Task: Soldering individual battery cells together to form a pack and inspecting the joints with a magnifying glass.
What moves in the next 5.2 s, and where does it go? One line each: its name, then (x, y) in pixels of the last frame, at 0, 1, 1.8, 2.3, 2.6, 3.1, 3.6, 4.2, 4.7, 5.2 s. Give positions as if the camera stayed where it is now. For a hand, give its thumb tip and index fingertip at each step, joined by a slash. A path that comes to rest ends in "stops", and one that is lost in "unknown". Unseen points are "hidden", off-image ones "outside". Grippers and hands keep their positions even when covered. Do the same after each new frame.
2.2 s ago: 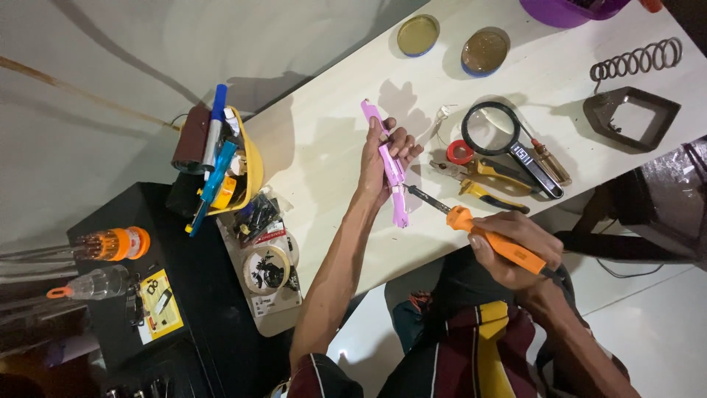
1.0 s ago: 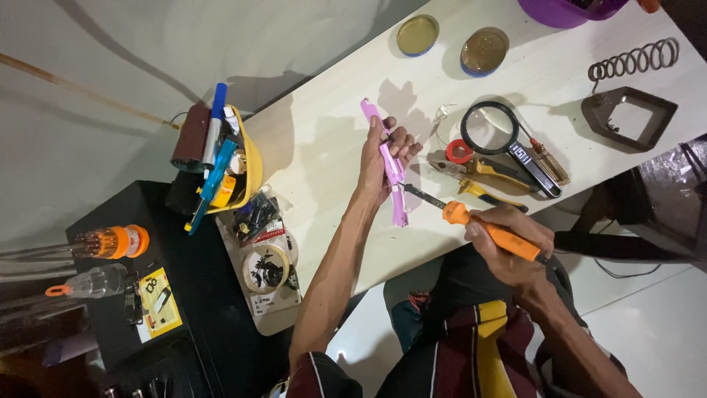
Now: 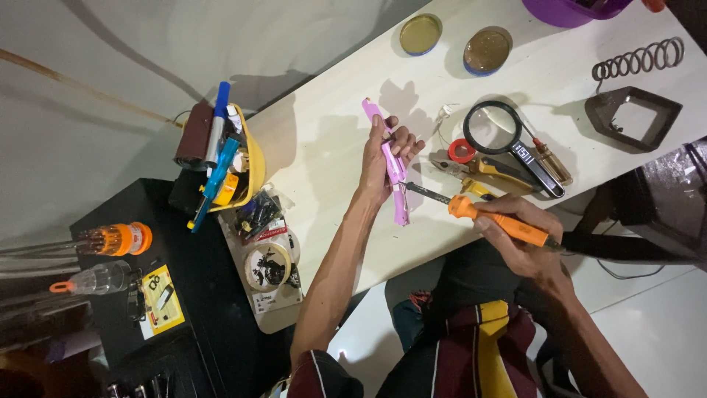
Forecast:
pink battery cell pack: (392, 163) (391, 163) (389, 162) (401, 165) (446, 140) (443, 154) (424, 168) (420, 159) (412, 160) (411, 163)
orange soldering iron: (484, 216) (485, 216) (503, 213) (590, 213) (614, 224) (609, 228) (549, 230) (503, 222) (484, 220) (474, 222)
left hand: (374, 117)/(397, 119) (374, 117)/(397, 118) (368, 116)/(390, 117) (435, 131)/(427, 125) (468, 146)/(443, 133) (451, 163)/(434, 141) (405, 201)/(398, 187) (397, 190)/(393, 178) (391, 192)/(386, 180) (395, 195)/(387, 186)
right hand: (479, 221)/(480, 204) (481, 220)/(480, 204) (495, 214)/(498, 197) (592, 218)/(590, 204) (618, 223)/(614, 210) (611, 227)/(608, 215) (537, 232)/(540, 216) (491, 220)/(493, 204) (474, 221)/(476, 206) (464, 227)/(464, 211)

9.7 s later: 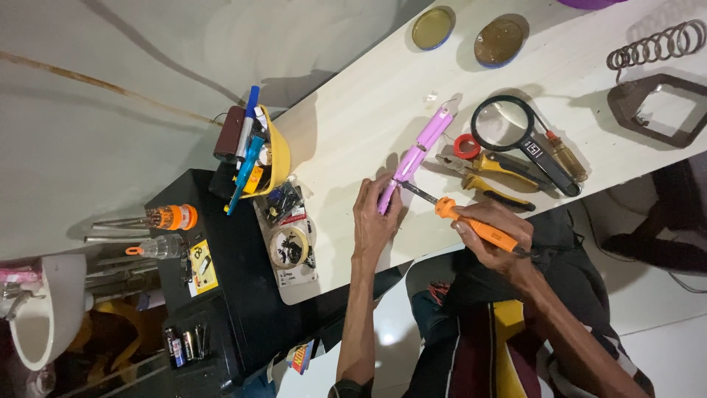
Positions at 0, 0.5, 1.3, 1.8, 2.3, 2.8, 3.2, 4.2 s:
left hand: (397, 190)/(394, 176) (397, 192)/(395, 175) (397, 192)/(393, 176) (398, 192)/(392, 176) (399, 192)/(391, 176) (398, 193)/(392, 175) (398, 193)/(391, 176) (386, 197)/(367, 178)

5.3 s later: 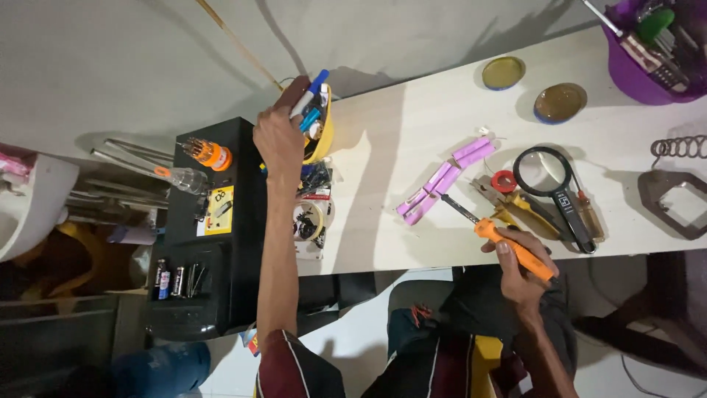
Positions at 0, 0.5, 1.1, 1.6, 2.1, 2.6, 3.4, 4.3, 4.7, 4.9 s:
pink battery cell pack: (443, 178) (443, 178) (445, 182) (474, 191) (470, 187) stops
orange soldering iron: (503, 242) (505, 241) (528, 250) (567, 252) (571, 250) (574, 240) (555, 234) (553, 174) stops
blue and silver desoldering pump: (303, 102) (372, 140) (393, 166) (453, 200) (404, 192) (403, 193) (400, 199) (406, 195) stops
left hand: (299, 119)/(290, 117) (359, 172)/(372, 161) (402, 190)/(412, 203) (455, 231)/(461, 241) (415, 211)/(422, 202) (412, 202)/(410, 197) (388, 197)/(404, 189) (392, 196)/(396, 184) stops
right hand: (503, 243)/(499, 230) (507, 243)/(503, 231) (532, 250)/(534, 246) (574, 252)/(572, 243) (577, 251)/(578, 243) (580, 239)/(578, 233) (553, 231)/(556, 229) (561, 155)/(546, 172) (557, 155)/(543, 172) (554, 155)/(541, 172)

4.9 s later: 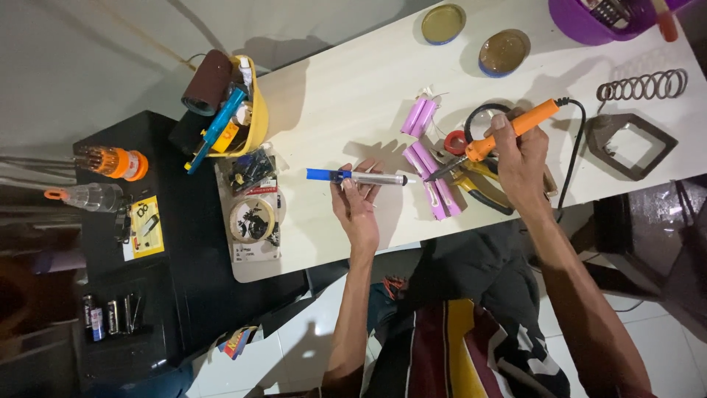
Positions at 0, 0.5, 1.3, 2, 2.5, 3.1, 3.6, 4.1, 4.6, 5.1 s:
orange soldering iron: (498, 137) (498, 137) (498, 172) (502, 173) (498, 176) (497, 177) stops
right hand: (501, 118)/(489, 137) (501, 119)/(490, 137) (500, 154)/(495, 166) (504, 155)/(502, 169) (500, 158)/(499, 170) (498, 157)/(496, 170) (497, 160)/(498, 171) stops

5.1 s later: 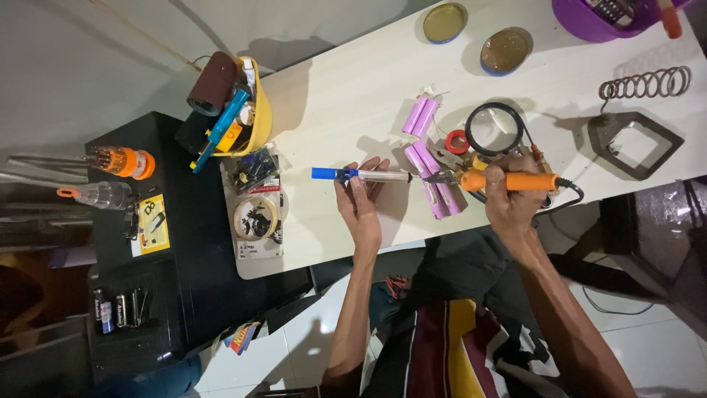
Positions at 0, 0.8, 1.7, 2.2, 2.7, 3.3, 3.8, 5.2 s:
orange soldering iron: (495, 181) (471, 234) (515, 199) (483, 211) (481, 213) (479, 210) stops
right hand: (494, 164)/(497, 172) (461, 232)/(461, 226) (518, 184)/(516, 188) (476, 195)/(484, 199) (479, 196)/(485, 203) (477, 195)/(481, 200) stops

